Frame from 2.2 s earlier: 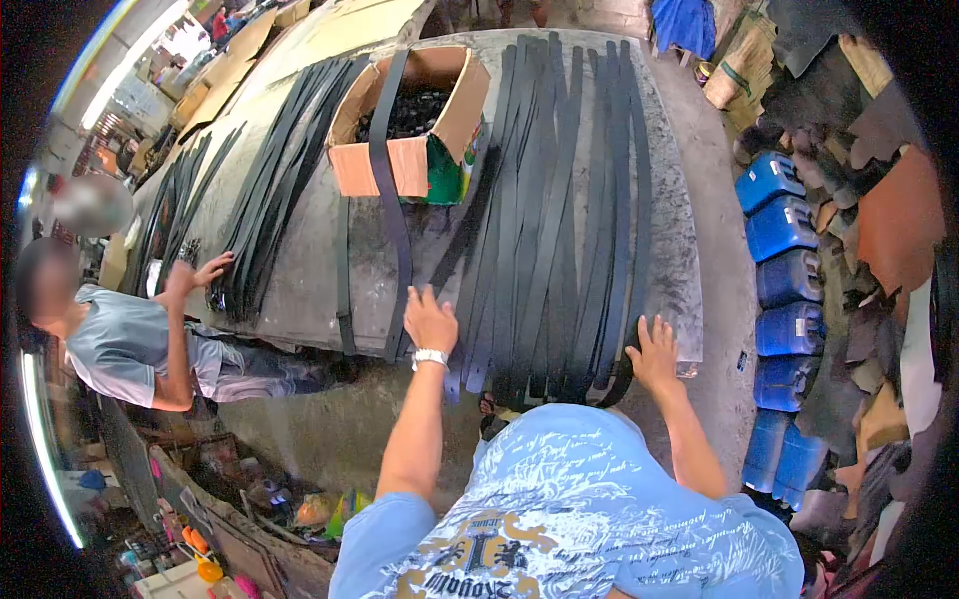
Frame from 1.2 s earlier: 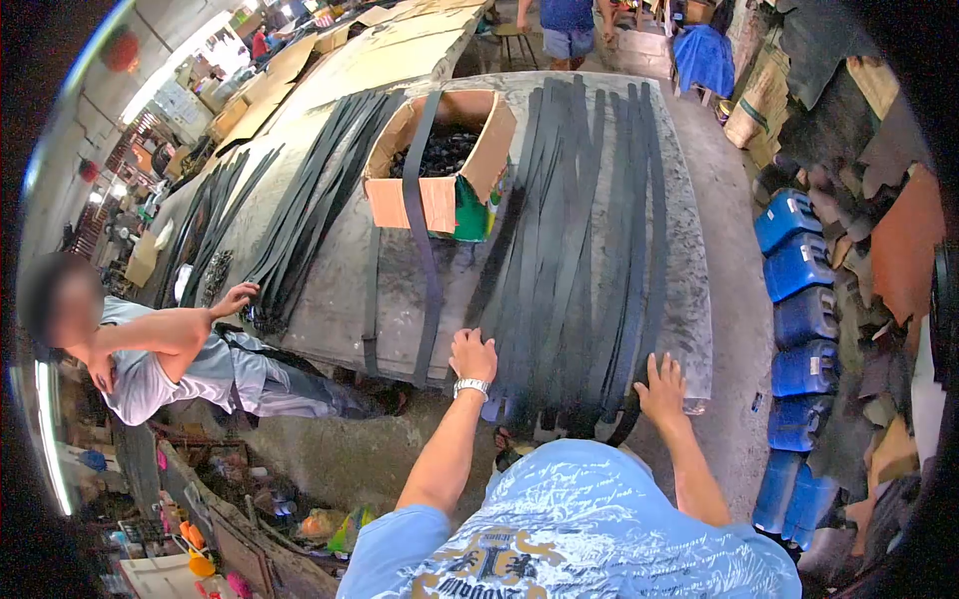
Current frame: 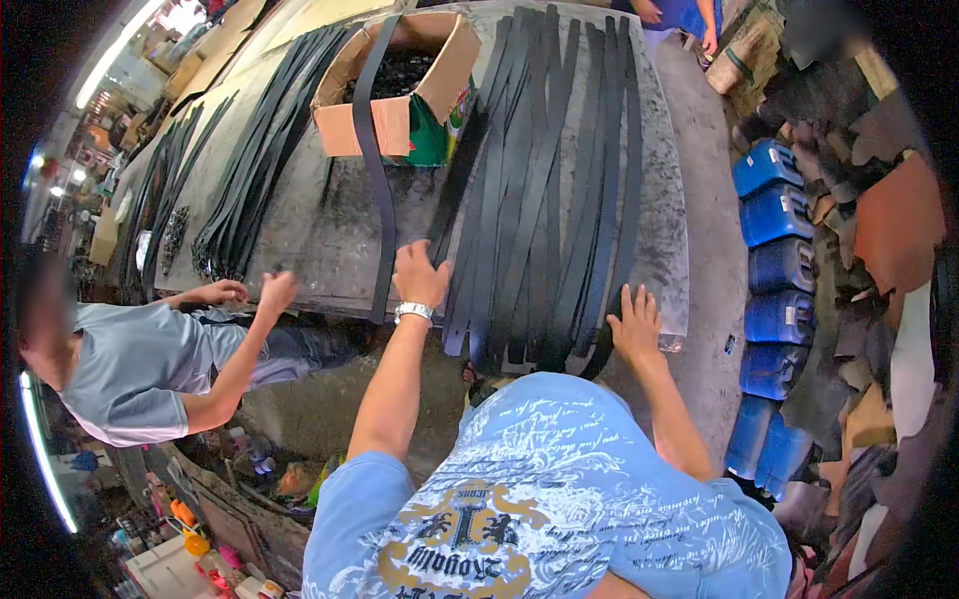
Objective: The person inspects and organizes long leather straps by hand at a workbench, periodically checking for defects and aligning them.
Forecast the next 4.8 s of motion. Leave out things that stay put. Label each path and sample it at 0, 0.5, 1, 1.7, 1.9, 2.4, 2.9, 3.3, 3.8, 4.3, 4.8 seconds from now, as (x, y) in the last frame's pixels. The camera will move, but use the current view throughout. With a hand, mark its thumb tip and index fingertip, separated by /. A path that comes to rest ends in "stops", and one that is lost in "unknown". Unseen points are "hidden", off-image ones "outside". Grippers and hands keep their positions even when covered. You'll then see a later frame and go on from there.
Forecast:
bundle of black leather straps: (463, 169) (479, 174) (473, 159) (450, 167) (452, 175) (461, 184) (464, 167) (470, 153) (474, 157) (474, 141) (474, 139)
left hand: (455, 265)/(427, 248) (471, 262)/(459, 264) (446, 276)/(438, 275) (444, 270)/(420, 258) (430, 264)/(413, 253) (456, 300)/(423, 282) (428, 279)/(412, 273) (449, 278)/(423, 274) (461, 286)/(444, 277) (449, 273)/(441, 259) (459, 269)/(442, 259)
right hand: (611, 320)/(628, 287) (612, 320)/(628, 287) (612, 320)/(628, 288) (612, 317)/(630, 284) (614, 315)/(632, 285) (563, 241)/(573, 212) (458, 251)/(457, 260) (441, 257)/(445, 266) (476, 265)/(474, 265) (459, 259)/(464, 266) (452, 279)/(452, 286)

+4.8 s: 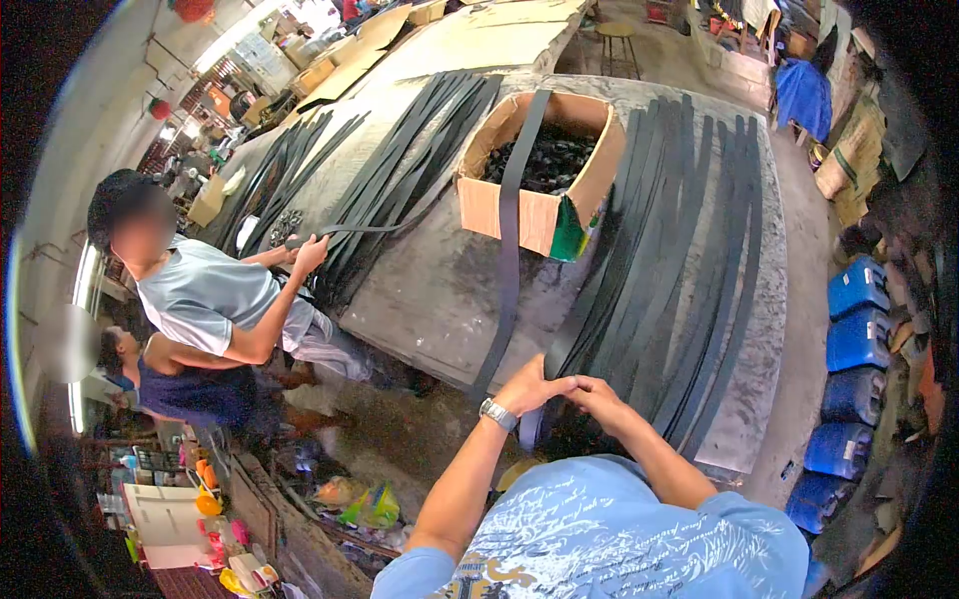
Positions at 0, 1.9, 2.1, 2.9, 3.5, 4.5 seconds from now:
bundle of black leather straps: (614, 255) hidden (652, 197) (623, 258) (606, 267) (598, 285)

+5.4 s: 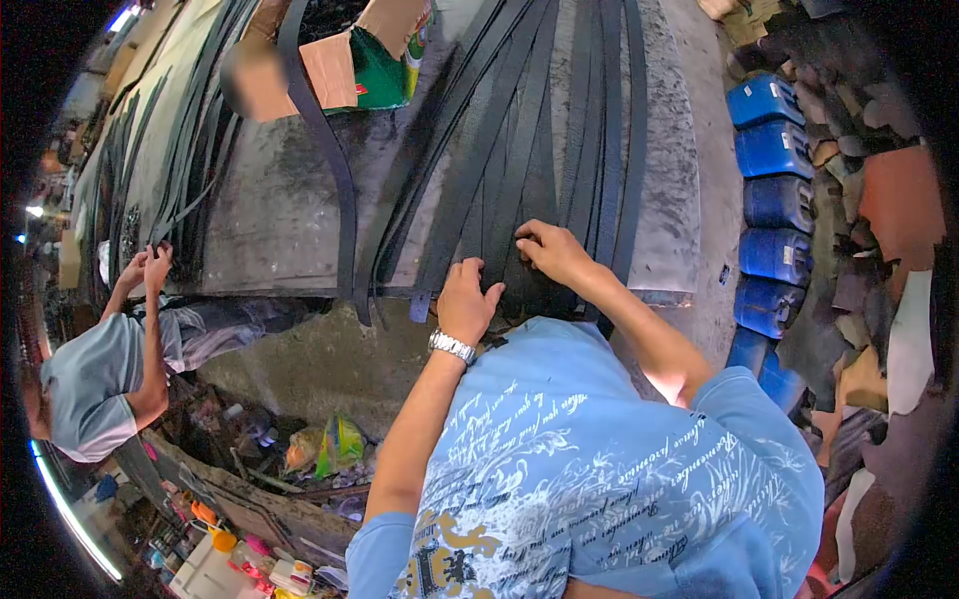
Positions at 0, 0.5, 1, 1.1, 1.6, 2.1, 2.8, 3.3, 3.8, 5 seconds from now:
small bunch of black leather straps: (502, 150) (495, 153) (503, 127) (504, 128) (515, 117) (513, 108) (520, 108) (499, 129) (492, 148) (501, 137)
left hand: (500, 286)/(479, 265) (487, 276)/(488, 262) (465, 248)/(440, 226) (456, 247)/(431, 227) (481, 242)/(461, 223) (489, 242)/(481, 232) (495, 235)/(476, 222) (477, 238)/(464, 228) (472, 245)/(469, 242) (480, 298)/(481, 301)
right hand: (522, 242)/(521, 234) (507, 251)/(502, 231) (516, 249)/(507, 233) (516, 251)/(507, 234) (518, 248)/(508, 232) (519, 248)/(510, 234) (516, 244)/(509, 232) (503, 232)/(497, 232) (495, 267)/(489, 262) (473, 233)/(463, 229)

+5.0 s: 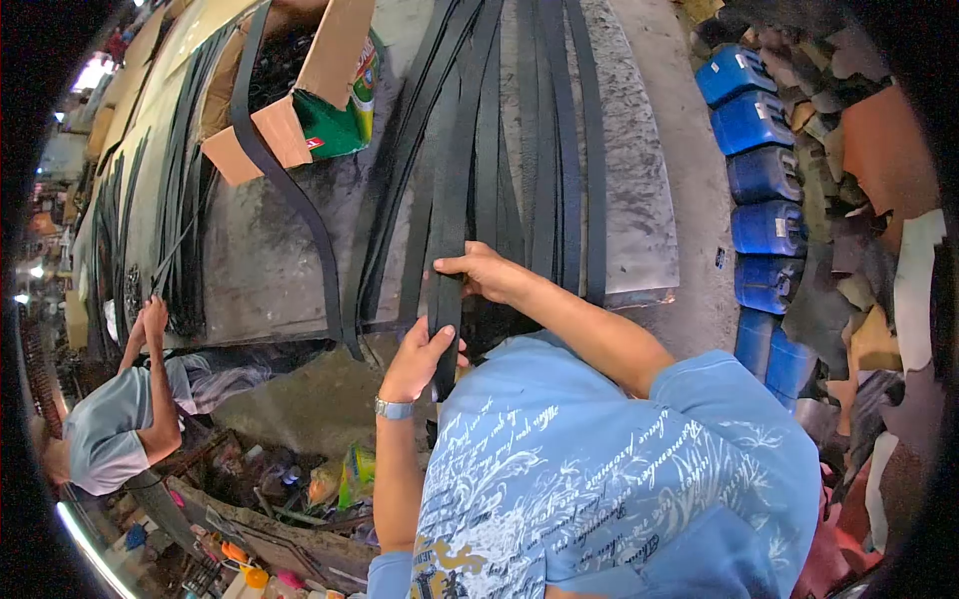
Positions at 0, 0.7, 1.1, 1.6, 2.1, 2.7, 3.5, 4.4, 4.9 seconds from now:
small bunch of black leather straps: (456, 165) (466, 203) (622, 212) (770, 166) (689, 83) (565, 135) (592, 125) stops
left hand: (450, 326)/(453, 328) (433, 479)/(430, 481) (461, 501)/(456, 501) (554, 465)/(538, 465) (600, 422)/(592, 427) (634, 300)/(628, 317) (601, 224)/(575, 227) (594, 194)/(585, 186) (581, 196)/(564, 195)
right hand: (436, 264)/(429, 261) (488, 123)/(475, 134) (754, 139)/(741, 114) unknown

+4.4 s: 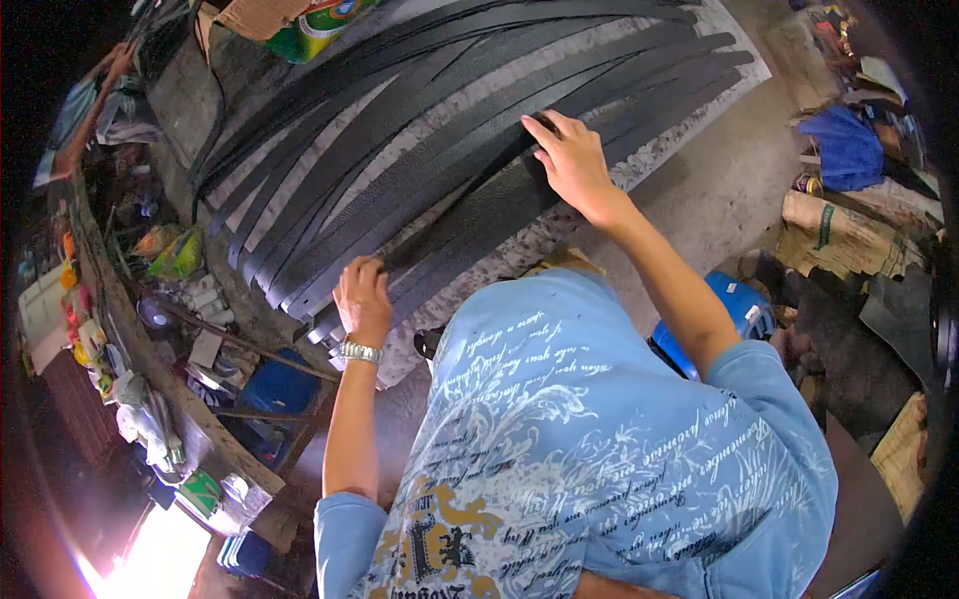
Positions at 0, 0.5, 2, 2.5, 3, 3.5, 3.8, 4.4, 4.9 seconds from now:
long black leather strap: (472, 183) (455, 184) (540, 178) (552, 174) (559, 162) (558, 117) (549, 77) (450, 84) (428, 94)
left hand: (379, 273)/(376, 261) (366, 264)/(355, 250) (382, 359)/(351, 340) (476, 282)/(445, 248) (478, 281)/(448, 246) (494, 235)/(455, 212) (437, 231)/(422, 215) (325, 263)/(287, 232) (431, 192)/(403, 174)
right hand: (543, 152)/(530, 122) (536, 146)/(522, 118) (730, 116)/(724, 99) (702, 136)/(696, 102) (675, 99)/(676, 93) outside/(681, 2) outside (609, 14)/outside (628, 71)/(625, 51)

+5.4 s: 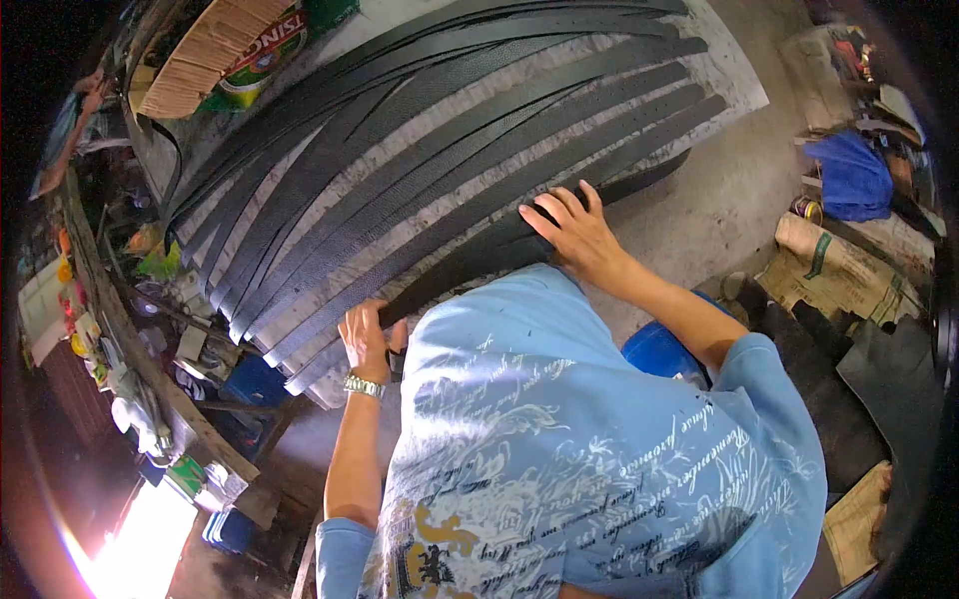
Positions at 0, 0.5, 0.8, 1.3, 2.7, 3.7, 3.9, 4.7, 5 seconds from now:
small bunch of black leather straps: (479, 258) (470, 266) (498, 257) (549, 203) (428, 232) stops
long black leather strap: (435, 168) (435, 168) (435, 168) (435, 168) (385, 184) (329, 128) (299, 92) (374, 121) (377, 179)
left hand: (400, 322)/(379, 303) (372, 336)/(356, 316) (365, 338)/(353, 317) (345, 335)/(335, 319) (301, 272)/(284, 261) (208, 262)/(194, 256) (157, 250)/(151, 252) (397, 184)/(403, 175) (319, 142)/(335, 147)
right hand: (559, 245)/(530, 212) (516, 253)/(487, 229) (612, 214)/(594, 192) (814, 150)/(802, 103) (494, 118)/(484, 106) (541, 33)/(525, 20) (518, 7)/outside (432, 124)/(420, 101) (406, 187)/(403, 157)

